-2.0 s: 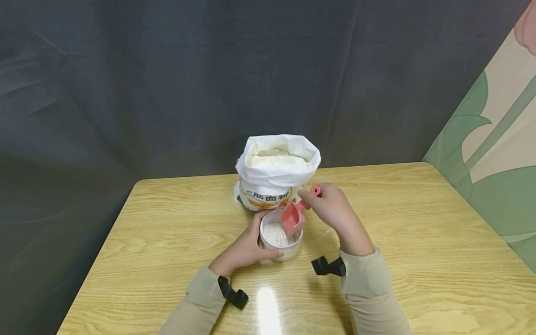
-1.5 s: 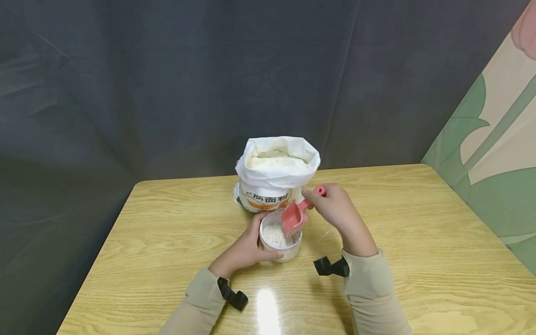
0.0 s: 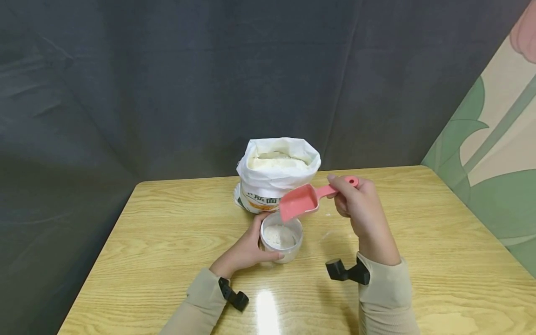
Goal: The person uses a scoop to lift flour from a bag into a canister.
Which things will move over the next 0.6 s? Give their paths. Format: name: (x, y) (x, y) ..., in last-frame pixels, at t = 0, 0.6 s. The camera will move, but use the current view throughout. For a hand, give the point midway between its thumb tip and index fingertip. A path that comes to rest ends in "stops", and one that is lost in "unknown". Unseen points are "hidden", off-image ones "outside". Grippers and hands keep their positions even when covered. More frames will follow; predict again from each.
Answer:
pink plastic scoop: (309, 197) (317, 184)
right hand: (336, 187) (353, 177)

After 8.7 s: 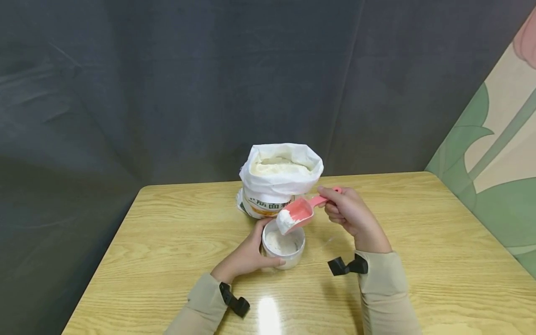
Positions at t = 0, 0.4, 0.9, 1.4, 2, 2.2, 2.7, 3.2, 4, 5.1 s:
pink plastic scoop: (303, 209) (300, 215) (294, 224) (294, 227) (296, 224) (297, 224) (301, 220) (302, 218) (308, 211) (323, 145)
right hand: (325, 197) (320, 203) (310, 212) (307, 216) (311, 213) (312, 212) (317, 210) (320, 206) (333, 200) (350, 134)

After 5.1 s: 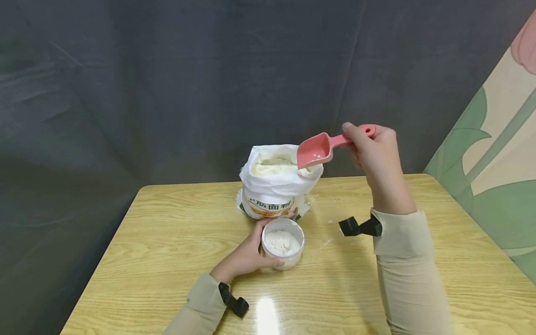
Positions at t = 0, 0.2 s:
right hand: (350, 136) (338, 137)

